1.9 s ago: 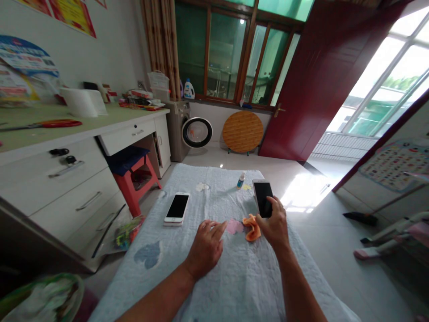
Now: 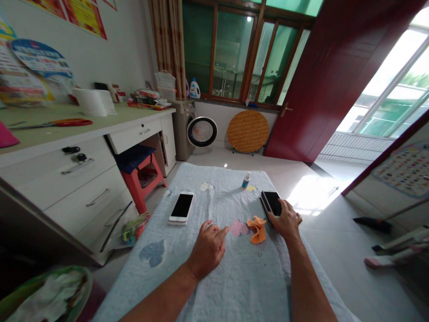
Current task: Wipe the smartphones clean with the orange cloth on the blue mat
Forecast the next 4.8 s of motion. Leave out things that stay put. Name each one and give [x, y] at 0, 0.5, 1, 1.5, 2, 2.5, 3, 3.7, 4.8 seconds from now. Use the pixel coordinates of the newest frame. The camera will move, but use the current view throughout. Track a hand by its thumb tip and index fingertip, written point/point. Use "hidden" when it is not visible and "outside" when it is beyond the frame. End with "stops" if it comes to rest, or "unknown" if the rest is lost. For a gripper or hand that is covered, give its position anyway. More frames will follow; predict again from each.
white smartphone: [182, 206] [183, 205] [184, 206] [183, 206] [196, 203] [218, 220] [220, 226] stops
orange cloth: [257, 229] [257, 229] [253, 230] [251, 228] [251, 228] [250, 230] [248, 225] [237, 238] [236, 234]
left hand: [221, 241]/[232, 228] [199, 216]/[198, 204] [190, 215]/[181, 202] [186, 213]/[178, 202] [197, 213]/[192, 199] [216, 231]/[216, 212] [228, 240]/[219, 221] [232, 238]/[235, 231] [233, 240]/[235, 229]
right hand: [271, 211]/[278, 200] [265, 211]/[265, 205] [254, 224]/[251, 213] [251, 224]/[248, 223] [248, 222]/[249, 223] [247, 225]/[243, 223] [250, 222]/[249, 213] [235, 231]/[232, 232] [236, 238]/[233, 232]

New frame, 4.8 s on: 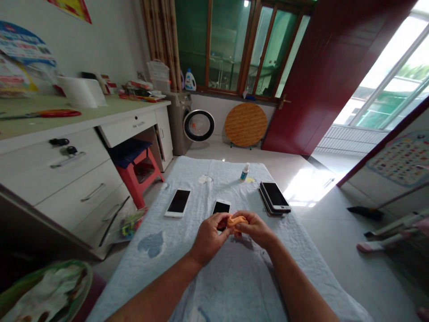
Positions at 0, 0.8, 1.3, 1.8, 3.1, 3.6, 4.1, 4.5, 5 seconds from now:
white smartphone: [220, 213] [221, 218] [225, 217] stops
orange cloth: [236, 223] [239, 212] [224, 223] [221, 230] [227, 226] [224, 199] [227, 202] [229, 223] [229, 220]
left hand: [233, 229]/[234, 218] [222, 239]/[219, 214] [227, 237]/[222, 216] stops
right hand: [235, 227]/[232, 221] [236, 213]/[239, 213] [231, 229]/[221, 224] [226, 231]/[218, 230] [233, 223]/[224, 223] [228, 200]/[223, 200] [231, 201]/[225, 201] [235, 223]/[226, 223] [235, 218]/[231, 222]

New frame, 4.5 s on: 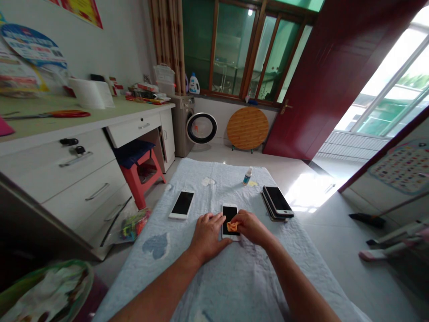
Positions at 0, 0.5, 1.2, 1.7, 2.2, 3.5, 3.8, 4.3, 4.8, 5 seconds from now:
orange cloth: [233, 226] [233, 223] [235, 212] [235, 212] [233, 214] [231, 203] [222, 208] [231, 202] [235, 205] [236, 205]
right hand: [239, 226]/[230, 226] [239, 222]/[235, 225] [237, 211]/[232, 213] [241, 222]/[233, 212] [241, 218]/[232, 216] [235, 206]/[227, 204] [226, 209]/[219, 211] [234, 206]/[227, 206] [238, 208]/[231, 208] [238, 211]/[232, 207]

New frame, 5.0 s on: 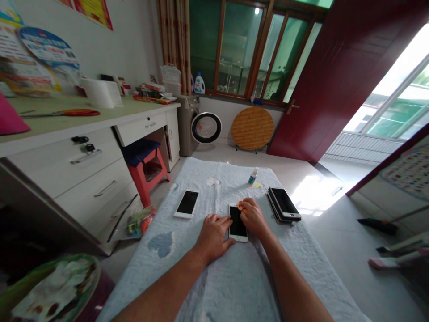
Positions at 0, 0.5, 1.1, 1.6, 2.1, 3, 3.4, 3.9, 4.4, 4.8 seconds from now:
orange cloth: [241, 206] [240, 206] [237, 214] [235, 219] [232, 220] [235, 216] [229, 218] [229, 216] [242, 209] [241, 216]
left hand: [236, 242]/[235, 222] [235, 242]/[235, 222] [232, 220]/[230, 211] [228, 214]/[228, 219] [224, 210]/[224, 214] [222, 208]/[223, 210] [228, 216]/[225, 212] [228, 218]/[224, 212] [236, 242]/[234, 221] [235, 242]/[235, 224]
right hand: [243, 212]/[237, 208] [242, 207]/[239, 206] [235, 218]/[233, 214] [233, 222]/[233, 213] [231, 228]/[231, 221] [232, 220]/[236, 217] [235, 220]/[231, 218] [228, 222]/[224, 215] [243, 209]/[240, 207] [243, 217]/[240, 217]

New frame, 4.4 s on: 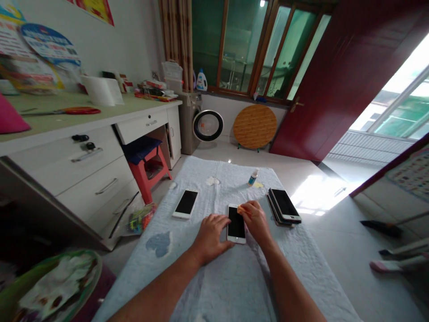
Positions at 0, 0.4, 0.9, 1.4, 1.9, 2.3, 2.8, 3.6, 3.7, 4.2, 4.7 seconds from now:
orange cloth: [241, 210] [240, 218] [238, 221] [240, 216] [241, 212] [232, 203] [234, 209] [242, 213] [241, 207] [231, 205] [231, 227]
left hand: [233, 244]/[232, 223] [233, 244]/[234, 225] [232, 242]/[234, 224] [233, 243]/[234, 225] [234, 242]/[235, 225] [234, 242]/[235, 225] [235, 240]/[235, 224] [235, 240]/[234, 223] [235, 240]/[235, 223] [235, 240]/[234, 224] [234, 238]/[231, 213]
right hand: [242, 211]/[239, 209] [241, 219]/[239, 218] [239, 223]/[232, 212] [242, 218]/[237, 218] [244, 214]/[238, 214] [234, 203]/[230, 205] [240, 210]/[233, 210] [247, 216]/[240, 213] [246, 210]/[240, 206] [236, 205]/[229, 204] [235, 226]/[229, 230]

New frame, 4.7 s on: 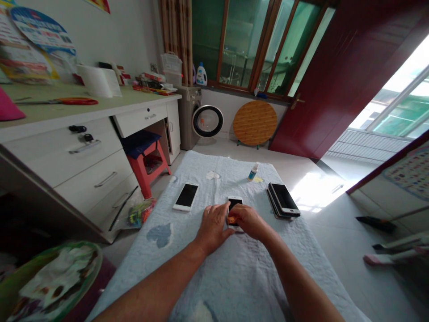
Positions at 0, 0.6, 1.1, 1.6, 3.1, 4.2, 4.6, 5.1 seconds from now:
orange cloth: [231, 219] [247, 230] [241, 210] [245, 220] [247, 228] [242, 195] [230, 191] [230, 192]
left hand: [234, 230]/[231, 206] [232, 230]/[235, 217] stops
right hand: [235, 219]/[229, 223] [249, 230]/[243, 233] [244, 215]/[238, 210] [246, 221]/[246, 223] [250, 227]/[249, 229] [246, 195]/[242, 195] [234, 193]/[229, 192] [234, 192]/[230, 192]

